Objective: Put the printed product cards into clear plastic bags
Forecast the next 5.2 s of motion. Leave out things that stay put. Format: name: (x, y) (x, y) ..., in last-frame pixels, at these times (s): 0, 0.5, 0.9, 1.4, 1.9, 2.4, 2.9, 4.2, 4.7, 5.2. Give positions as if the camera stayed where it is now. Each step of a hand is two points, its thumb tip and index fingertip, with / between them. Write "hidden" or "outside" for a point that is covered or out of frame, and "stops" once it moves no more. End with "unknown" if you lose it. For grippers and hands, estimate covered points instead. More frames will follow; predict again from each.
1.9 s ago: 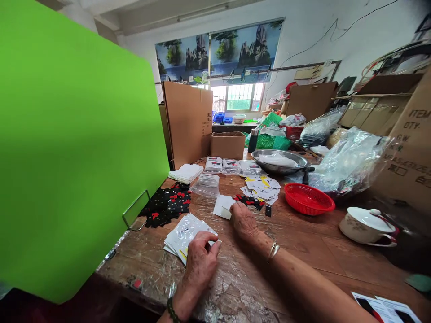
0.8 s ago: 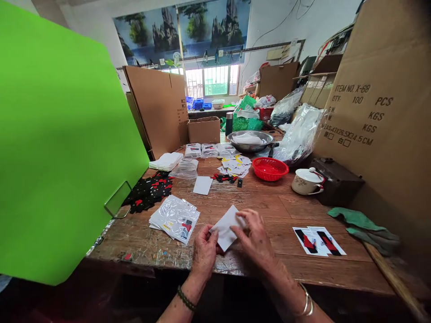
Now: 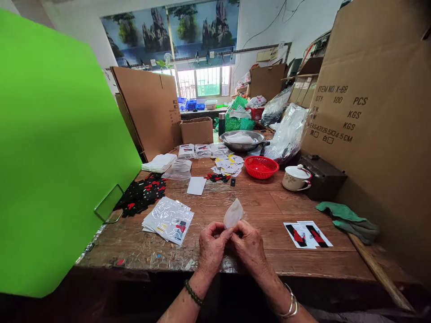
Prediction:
clear plastic bag with white backing: (233, 215) (234, 220) (230, 217) (224, 231) (248, 227) (283, 230) (287, 231) (224, 228) (226, 228) (222, 228)
printed product card with black and red item: (296, 235) (296, 235) (296, 235) (296, 235) (291, 227) (290, 228) (293, 227) (241, 252) (238, 245) (234, 240)
left hand: (233, 230)/(229, 232) (222, 233)/(223, 237) (227, 232)/(227, 241) (231, 222)/(235, 221) (256, 217)/(255, 221) (293, 218)/(290, 222) (297, 220)/(295, 224) (222, 210)/(225, 214) (228, 213)/(228, 213) (222, 212)/(225, 213)
right hand: (229, 231)/(232, 238) (229, 231)/(228, 238) (236, 228)/(232, 223) (236, 231)/(232, 230) (297, 225)/(293, 218) (301, 223)/(297, 216) (299, 218)/(298, 218) (240, 244)/(244, 233) (236, 237)/(243, 226) (237, 234)/(243, 225)

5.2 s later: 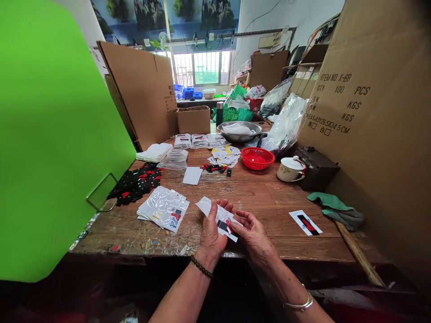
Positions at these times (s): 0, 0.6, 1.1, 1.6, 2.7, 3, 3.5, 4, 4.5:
clear plastic bag with white backing: (215, 216) (215, 213) (214, 213) (217, 215) (179, 232) (173, 220) (172, 217) stops
printed product card with black and red item: (226, 228) (221, 219) (216, 215) (216, 214) (177, 234) (170, 220) (172, 218) stops
clear plastic bag with white backing: (192, 175) (192, 175) (192, 175) (192, 175) (192, 175) (192, 175) (194, 181) (210, 221) (221, 214)
left hand: (216, 201)/(219, 202) (219, 202)/(222, 203) (217, 204)/(223, 203) (217, 203)/(223, 202) (180, 213)/(183, 221) (169, 203)/(172, 204) (184, 200)/(183, 200) (213, 218)/(213, 212) (210, 212)/(215, 204)
right hand: (230, 222)/(236, 213) (225, 217)/(234, 213) (224, 221)/(221, 221) (228, 221)/(225, 215) (191, 220)/(193, 224) (194, 189)/(191, 187) (200, 179)/(199, 184) (222, 209)/(220, 201) (230, 210)/(233, 216)

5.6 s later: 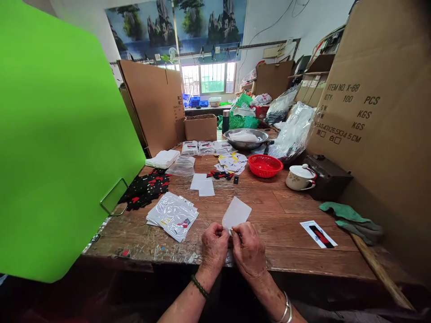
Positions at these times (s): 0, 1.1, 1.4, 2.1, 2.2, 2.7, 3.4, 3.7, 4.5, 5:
clear plastic bag with white backing: (236, 214) (256, 228) (296, 227) (301, 225) (301, 225) (298, 225) (212, 216) (204, 223) (204, 224) (203, 227)
printed product card with black and red item: (319, 234) (310, 224) (308, 223) (308, 223) (307, 222) (306, 219) (239, 236) (227, 246) (220, 237) (219, 234)
left hand: (227, 231)/(228, 236) (264, 215)/(261, 219) (301, 214)/(305, 222) (306, 213)/(312, 220) (306, 213)/(312, 220) (301, 213)/(306, 217) (212, 201)/(220, 205) (204, 206)/(208, 208) (208, 212)/(211, 212) (208, 214)/(211, 215)
right hand: (238, 231)/(234, 233) (315, 225)/(317, 219) (317, 226)/(326, 228) (315, 226)/(324, 228) (315, 226)/(323, 229) (313, 226)/(317, 221) (234, 234)/(237, 232) (219, 242)/(221, 241) (213, 235)/(224, 228) (216, 234)/(225, 229)

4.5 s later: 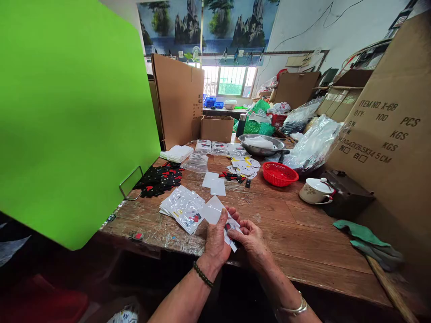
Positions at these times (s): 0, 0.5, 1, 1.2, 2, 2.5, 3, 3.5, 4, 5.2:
clear plastic bag with white backing: (220, 218) (217, 221) (222, 221) (222, 222) (235, 229) (237, 230) (235, 235) (234, 237) (231, 241) (225, 246)
printed product card with black and red item: (229, 235) (227, 232) (229, 228) (228, 228) (234, 228) (234, 233) (233, 238) (230, 241) (228, 246) (228, 254)
left hand: (224, 208)/(226, 209) (222, 210)/(224, 211) (227, 213)/(229, 212) (225, 213)/(228, 213) (229, 214)/(229, 216) (231, 225)/(230, 224) (232, 231)/(226, 231) (230, 232)/(225, 234) (226, 235)/(223, 239) (225, 232)/(221, 235)
right hand: (228, 230)/(237, 226) (231, 229)/(237, 227) (232, 228)/(242, 225) (233, 227)/(239, 224) (241, 229)/(243, 231) (244, 229)/(243, 231) (244, 228)/(245, 230) (242, 232)/(245, 232) (240, 230)/(240, 231) (230, 235)/(232, 233)

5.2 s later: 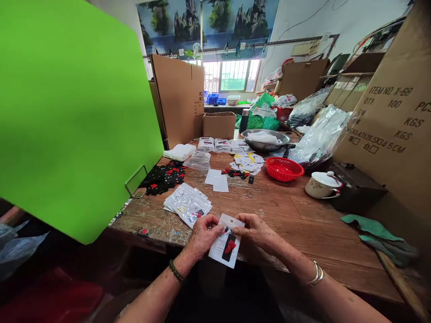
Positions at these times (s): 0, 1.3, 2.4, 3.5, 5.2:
clear plastic bag with white backing: (226, 240) (228, 245) (229, 244) (195, 221) hidden
printed product card with black and red item: (228, 248) (226, 250) (227, 252) (197, 223) hidden
stack of bagged product cards: (187, 204) (187, 204) (187, 204) (189, 210) (211, 212)
left hand: (226, 226)/(222, 229) (229, 231)/(226, 233) (231, 235)/(228, 232) (177, 197)/(173, 198) (203, 231)/(205, 214)
right hand: (230, 229)/(233, 228) (232, 232)/(234, 234) (233, 236)/(236, 238) (203, 215)/(203, 204) (215, 223)/(215, 201)

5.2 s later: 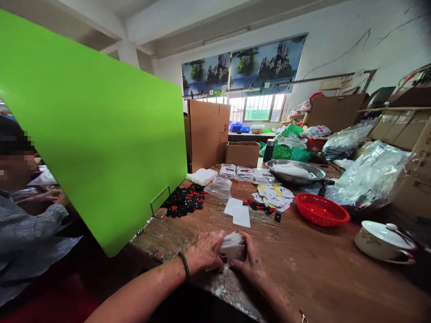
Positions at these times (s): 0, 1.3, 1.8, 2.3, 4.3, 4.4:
stack of bagged product cards: (232, 246) (233, 245) (229, 247) hidden hidden (205, 207)
right hand: (235, 261)/(238, 234) (234, 259)/(239, 223) (233, 259)/(235, 227) (230, 242)/(232, 227) (234, 246)/(229, 235) (234, 246)/(229, 235)

